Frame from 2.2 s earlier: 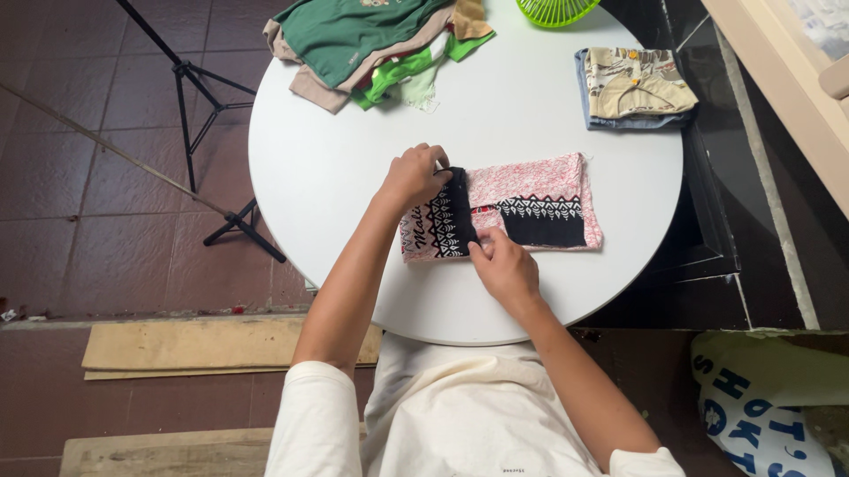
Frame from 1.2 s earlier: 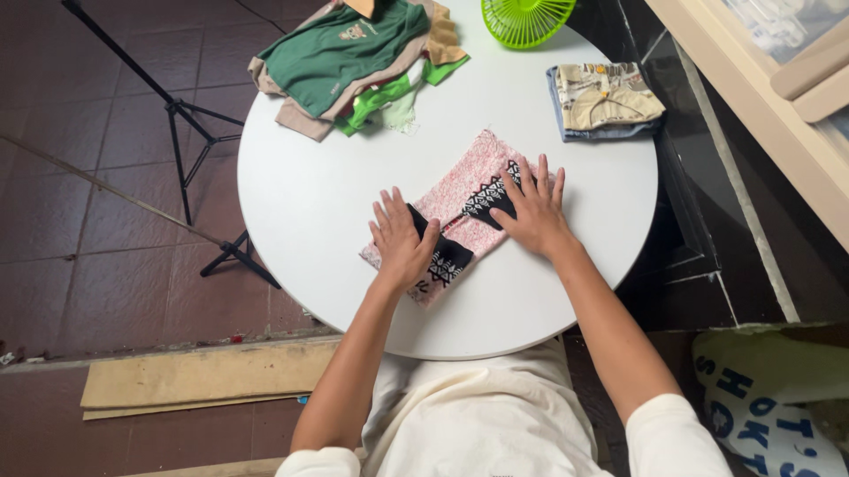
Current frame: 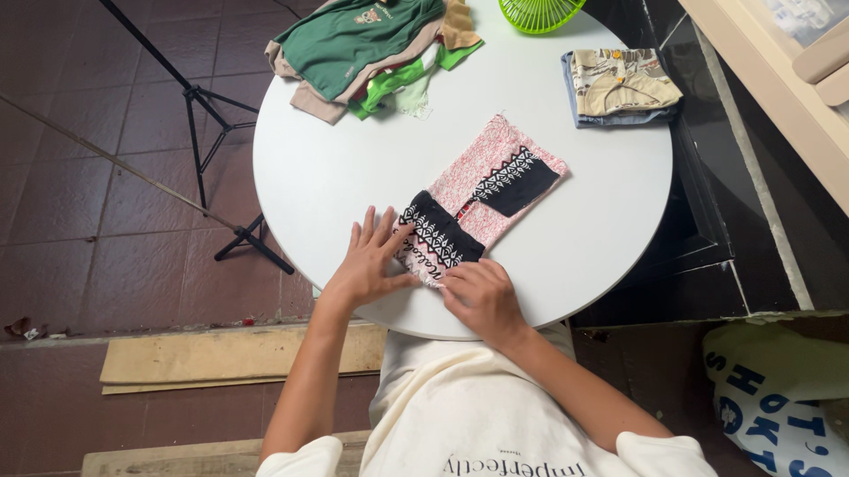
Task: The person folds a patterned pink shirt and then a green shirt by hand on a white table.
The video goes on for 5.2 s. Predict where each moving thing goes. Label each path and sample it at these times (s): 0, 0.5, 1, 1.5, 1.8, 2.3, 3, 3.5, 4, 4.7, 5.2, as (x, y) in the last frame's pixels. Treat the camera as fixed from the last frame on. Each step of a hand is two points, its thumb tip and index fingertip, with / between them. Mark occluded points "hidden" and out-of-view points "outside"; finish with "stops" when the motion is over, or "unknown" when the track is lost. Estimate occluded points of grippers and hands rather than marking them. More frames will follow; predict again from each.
left hand: (420, 283)/(414, 224) (425, 225)/(429, 212) (472, 162)/(465, 158) (464, 157)/(456, 159) (473, 148)/(466, 147) (455, 180)/(447, 180) (469, 160)/(461, 161) (479, 155)/(467, 152) (476, 156)/(461, 138) (422, 213)/(438, 197) (442, 222)/(439, 206)
right hand: (445, 293)/(444, 282) (518, 259)/(510, 255) (539, 195)/(543, 205) (535, 186)/(541, 192) (540, 180)/(542, 187) (512, 230)/(522, 239) (539, 189)/(544, 197) (543, 186)/(547, 187) (533, 188)/(547, 187) (533, 224)/(524, 215) (525, 223)/(536, 209)

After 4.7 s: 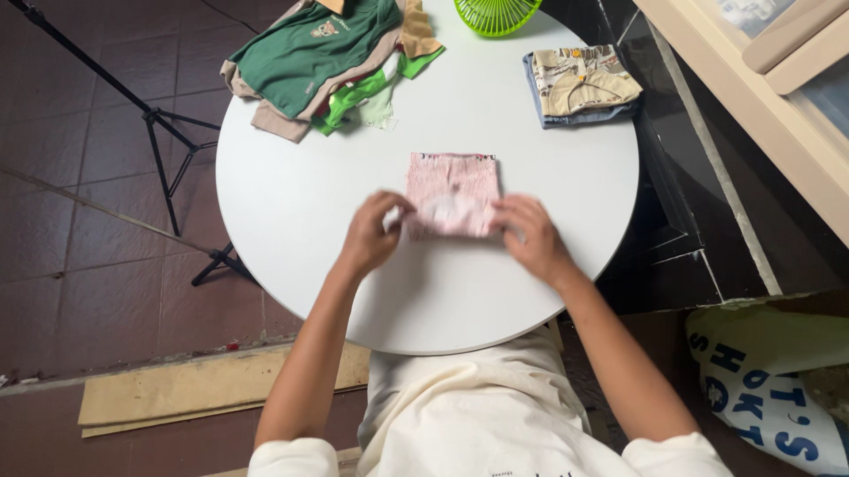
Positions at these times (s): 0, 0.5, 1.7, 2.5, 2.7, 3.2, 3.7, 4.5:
pink patterned shirt: (454, 196) (454, 201) (454, 195) (474, 175) (485, 158) (597, 62) (591, 69) (604, 79)
left hand: (396, 223)/(410, 206) (417, 230)/(413, 214) (417, 177)/(391, 154) (437, 198)/(429, 187) (439, 184)/(441, 179) (547, 105)/(540, 95) (560, 114)/(537, 77) (488, 128)/(501, 115)
right hand: (508, 226)/(498, 218) (501, 225)/(510, 209) (518, 195)/(523, 183) (505, 188)/(520, 153) (507, 188)/(529, 145) (621, 64)/(637, 25) (570, 111)/(579, 85) (538, 138)/(538, 126)

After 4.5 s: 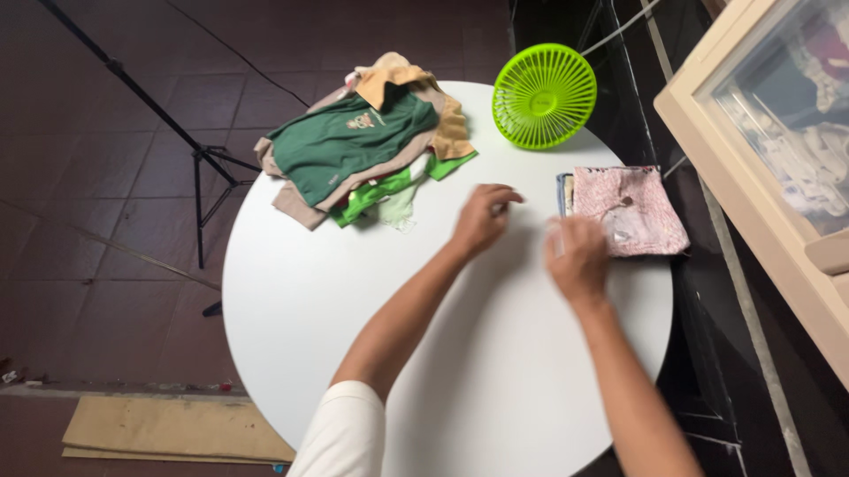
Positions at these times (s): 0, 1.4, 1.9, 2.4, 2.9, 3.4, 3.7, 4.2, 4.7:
dark green shirt: (349, 142) (401, 286) (467, 385) (440, 346) (449, 306) (439, 313) (441, 309) (447, 309) (449, 302)
left hand: (503, 211)/(518, 201) (456, 325)/(454, 287) (370, 345)/(382, 323) (426, 299)/(427, 280) (439, 293)/(438, 254) (450, 393)/(455, 357) (378, 355)/(394, 341) (437, 307)/(436, 270) (445, 295)/(439, 253)
right hand: (553, 234)/(555, 221) (484, 293)/(473, 273) (563, 359)/(559, 333) (476, 305)/(480, 291) (468, 296)/(489, 253) (466, 294)/(485, 251) (466, 293)/(485, 251) (465, 299)/(487, 251) (524, 268)/(528, 246)

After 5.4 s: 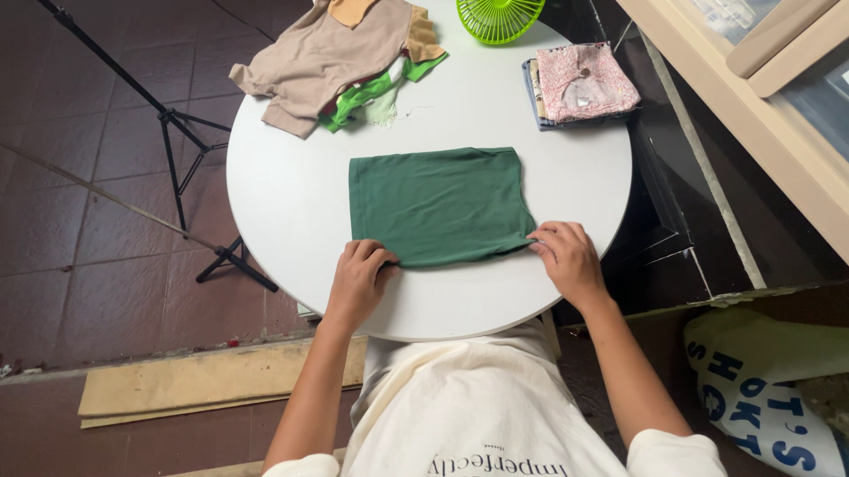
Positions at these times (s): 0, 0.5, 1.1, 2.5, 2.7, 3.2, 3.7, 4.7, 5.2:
dark green shirt: (440, 208) (450, 223) (441, 217) stops
left hand: (397, 271)/(393, 260) (387, 215)/(381, 219) (387, 198)/(386, 196) (447, 229)/(440, 197) (449, 232)/(441, 195) (437, 238)/(436, 223) (437, 237)/(434, 229) (438, 244)/(439, 233) (434, 245)/(439, 232)
right hand: (532, 247)/(533, 237) (542, 197)/(536, 195) (478, 184)/(481, 182) (453, 229)/(454, 192) (456, 229)/(464, 185) (534, 199)/(547, 202) (533, 198)/(547, 192) (517, 223)/(507, 229) (491, 229)/(498, 228)

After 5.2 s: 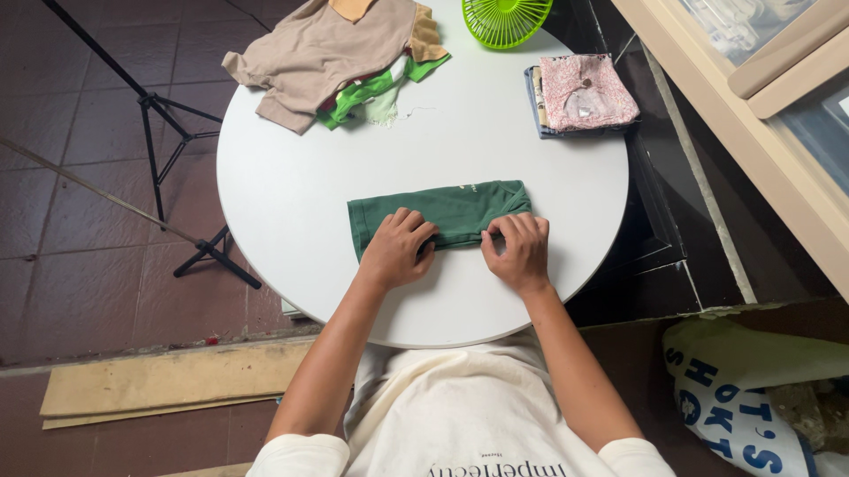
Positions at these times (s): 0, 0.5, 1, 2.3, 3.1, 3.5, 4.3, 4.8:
dark green shirt: (442, 219) (440, 224) (440, 231) (439, 229) (439, 227) (439, 226) (414, 231) (406, 231)
left hand: (428, 247)/(433, 234) (435, 265)/(432, 222) (472, 241)/(458, 201) (370, 227)/(353, 204) (369, 232)/(347, 197) (368, 229)/(349, 198) (369, 229)/(357, 200) (368, 231)/(356, 202)
right hand: (485, 233)/(492, 233) (488, 239)/(492, 241) (469, 246)/(469, 206) (465, 240)/(469, 205) (472, 233)/(479, 202) (510, 218)/(531, 212) (422, 242)/(425, 204) (433, 215)/(428, 189)

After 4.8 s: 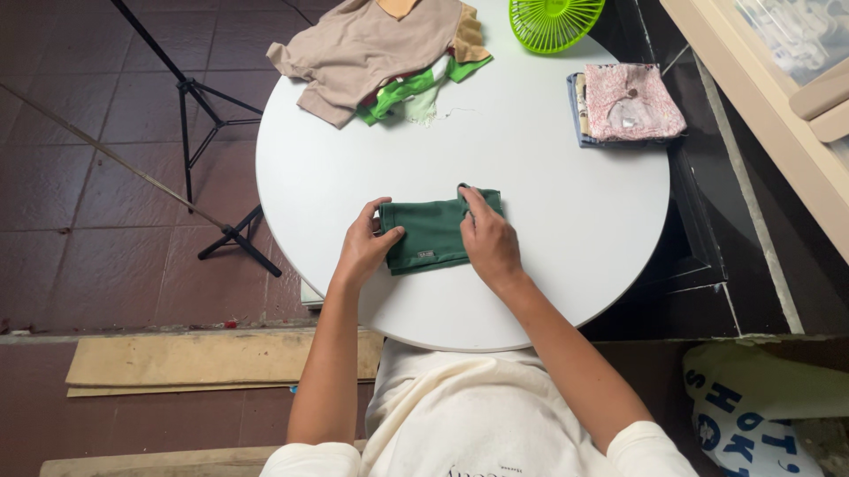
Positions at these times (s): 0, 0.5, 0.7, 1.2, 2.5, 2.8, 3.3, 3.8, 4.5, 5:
dark green shirt: (440, 232) (439, 235) (440, 234) (438, 236) (442, 234) (441, 234) (440, 237) (435, 236) (471, 220) (484, 207)
left hand: (402, 229)/(391, 199) (402, 232)/(390, 202) (403, 231)/(391, 202) (401, 231)/(390, 203) (402, 232)/(392, 205) (401, 232)/(392, 205) (400, 231)/(390, 205) (399, 245)/(372, 216) (450, 217)/(424, 176) (480, 250)/(470, 211)
right hand: (469, 217)/(465, 191) (471, 213)/(465, 188) (455, 230)/(461, 193) (450, 233)/(458, 203) (439, 233)/(443, 199) (434, 238)/(435, 203) (430, 245)/(428, 209) (432, 250)/(447, 200) (504, 208)/(480, 195) (535, 198)/(511, 185)

